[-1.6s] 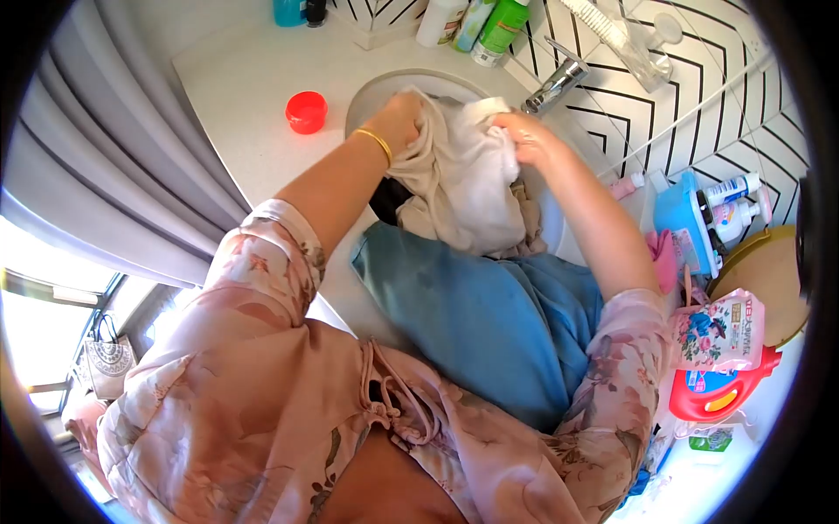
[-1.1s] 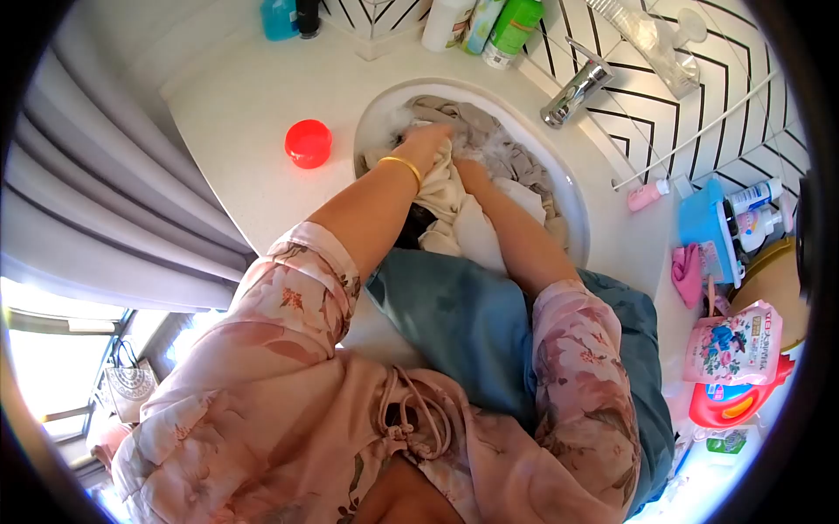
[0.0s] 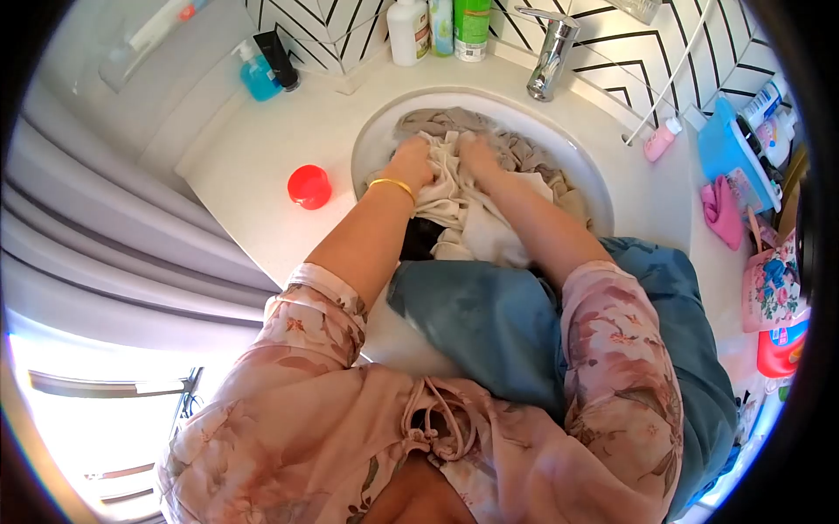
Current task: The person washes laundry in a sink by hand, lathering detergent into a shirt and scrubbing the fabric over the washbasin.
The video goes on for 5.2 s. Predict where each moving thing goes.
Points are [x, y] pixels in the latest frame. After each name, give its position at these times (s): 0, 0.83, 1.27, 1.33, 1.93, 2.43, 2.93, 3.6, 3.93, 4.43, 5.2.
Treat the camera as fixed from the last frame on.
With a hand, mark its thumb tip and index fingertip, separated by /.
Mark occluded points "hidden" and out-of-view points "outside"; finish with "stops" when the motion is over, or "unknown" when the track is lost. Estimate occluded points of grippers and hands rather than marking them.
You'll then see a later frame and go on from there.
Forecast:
cream white shirt: [465, 210] [463, 217] [454, 205] [452, 206] [471, 189] [490, 154] [478, 92] [421, 147] [452, 93] [438, 131] [447, 163]
teal blue garment: [518, 327] [518, 327] [518, 327] [518, 327] [518, 327] [518, 327] [518, 327] [518, 327] [518, 327] [518, 327] [477, 425]
left hand: [435, 136]/[446, 140] [436, 125]/[454, 128] [421, 136]/[433, 142] [412, 135]/[426, 141] [427, 111]/[453, 117] [497, 139]/[468, 98] [442, 95]/[432, 86] [454, 129]/[469, 165] [411, 108]/[464, 115] [443, 126]/[448, 124] [416, 148]/[423, 140]
right hand: [459, 136]/[462, 144] [430, 117]/[428, 124] [454, 150]/[461, 147] [451, 168]/[456, 155] [433, 95]/[447, 96] [448, 43]/[457, 28] outside [463, 169]/[462, 165] [482, 48]/[467, 48] [440, 99]/[460, 94] [379, 326]/[378, 311]

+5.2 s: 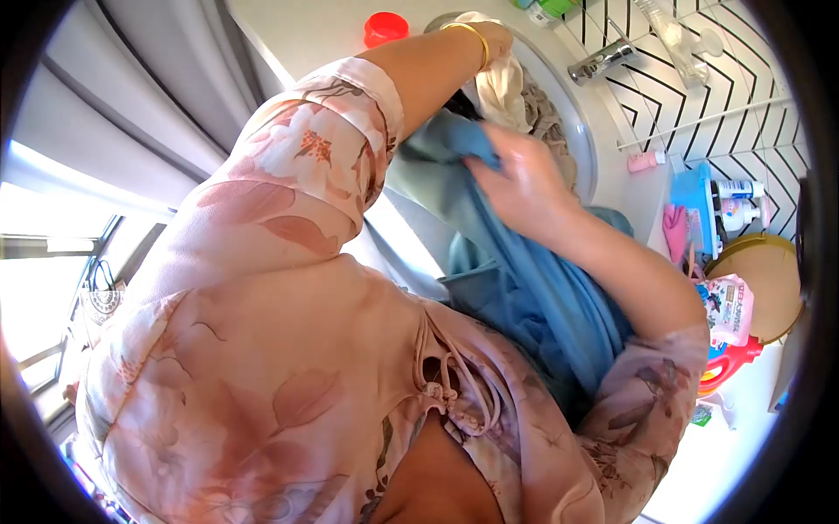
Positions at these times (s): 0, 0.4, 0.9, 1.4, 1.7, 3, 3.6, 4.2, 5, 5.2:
cream white shirt: [498, 81] [503, 81] [496, 75] [476, 52] [478, 64] [478, 60] [492, 52] [506, 59] [493, 44] [511, 53]
teal blue garment: [531, 282] [512, 262] [494, 210] stops
left hand: [480, 56]/[487, 54] [496, 55]/[499, 46] [514, 50]/[515, 57] [480, 49]/[482, 57] [496, 53]/[490, 63] [499, 47]/[485, 57] [491, 24]/[511, 23] [510, 40]/[517, 46] [507, 37]/[527, 35] [520, 33]/[520, 36]
right hand: [472, 161]/[472, 149] [374, 231]/[360, 172] [527, 113]/[527, 87] [499, 88]/[509, 69] [493, 105]/[494, 91] [492, 89]/[503, 79] [501, 40]/[505, 29] [525, 35]/[528, 40] [502, 42]/[505, 36] [526, 43]/[526, 45]

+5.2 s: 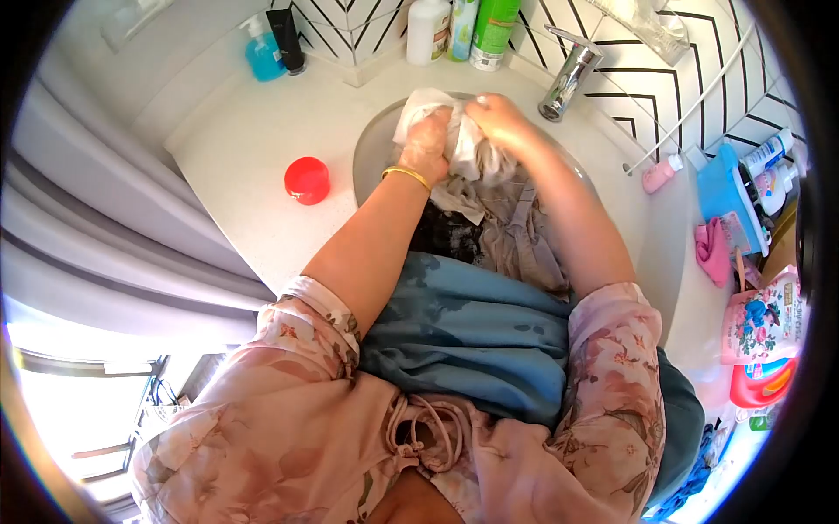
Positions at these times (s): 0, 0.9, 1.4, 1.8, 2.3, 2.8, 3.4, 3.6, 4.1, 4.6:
cream white shirt: [455, 134] [506, 103] [441, 162] [460, 167] [435, 157] [452, 183] [458, 161] [459, 160] [456, 179] [438, 176]
left hand: [451, 107]/[458, 107] [421, 71]/[482, 70] [439, 140]/[434, 146] [437, 110]/[460, 116] [435, 108]/[450, 109] [432, 121]/[440, 132] [457, 143]/[452, 121] [440, 108]/[457, 111] [441, 117]/[447, 119] [455, 132]/[455, 125]
right hand: [466, 114]/[470, 112] [540, 79]/[522, 45] [456, 195]/[462, 173] [456, 128]/[450, 113] [436, 132]/[445, 124] [459, 175]/[465, 156] [452, 114]/[463, 110] [454, 124]/[459, 114] [459, 161]/[468, 148] [429, 139]/[436, 123]

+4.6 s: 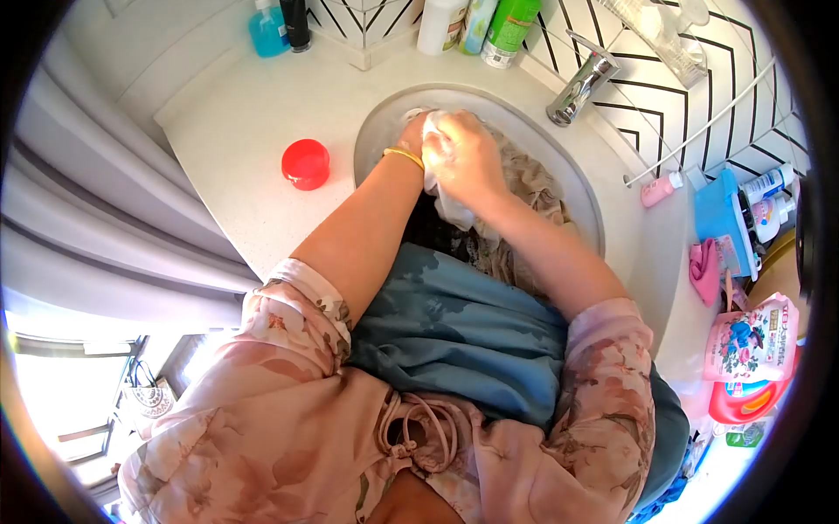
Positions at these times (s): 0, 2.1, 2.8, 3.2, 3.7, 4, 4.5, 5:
cream white shirt: [443, 170] [477, 173] [456, 175] [475, 181] [463, 183] [450, 169] [461, 174] [483, 170]
left hand: [464, 127]/[463, 119] [469, 112]/[482, 123] [464, 140]/[461, 125] [451, 118]/[462, 120] [435, 117]/[438, 128] [444, 152]/[455, 128] [468, 115]/[472, 104] [472, 72]/[471, 76]
right hand: [440, 132]/[447, 116] [473, 91]/[466, 106] [443, 114]/[455, 109] [436, 119]/[449, 111] [447, 153]/[453, 151] [424, 131]/[435, 124] [454, 92]/[469, 83] [469, 111]/[483, 86]

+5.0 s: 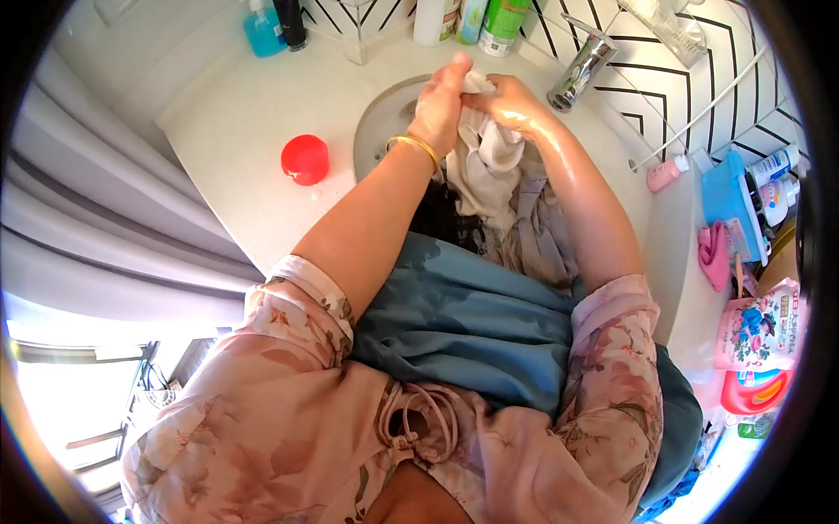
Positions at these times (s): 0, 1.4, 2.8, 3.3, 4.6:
cream white shirt: [484, 157] [452, 173] [472, 137] [485, 128] [445, 119]
left hand: [466, 58]/[467, 64] [460, 156]/[460, 144] [464, 118]/[459, 105] [461, 100]/[449, 86] [445, 94]/[463, 92]
right hand: [467, 99]/[480, 73] [463, 164]/[462, 155] [472, 99]/[471, 92] [493, 103]/[492, 110] [456, 103]/[462, 94]

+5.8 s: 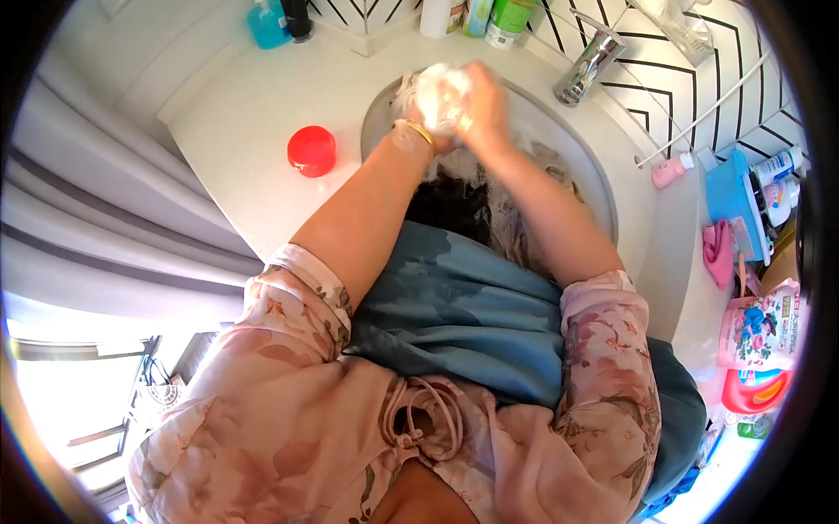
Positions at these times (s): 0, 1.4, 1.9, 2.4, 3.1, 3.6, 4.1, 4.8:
cream white shirt: [435, 100] [432, 111] [455, 107] [443, 123] [458, 118] [455, 126] [454, 122] [481, 115]
left hand: [438, 74]/[461, 72] [416, 97]/[434, 87] [449, 78]/[471, 82] [444, 94]/[450, 114] [455, 78]/[477, 83] [455, 96]/[466, 106] [448, 74]/[471, 89] [467, 66]/[491, 77]
right hand: [441, 88]/[460, 74] [442, 94]/[454, 88] [463, 88]/[466, 82] [464, 155]/[464, 149] [467, 87]/[467, 91] [465, 132]/[475, 123] [448, 99]/[451, 103] [494, 100]/[492, 78]

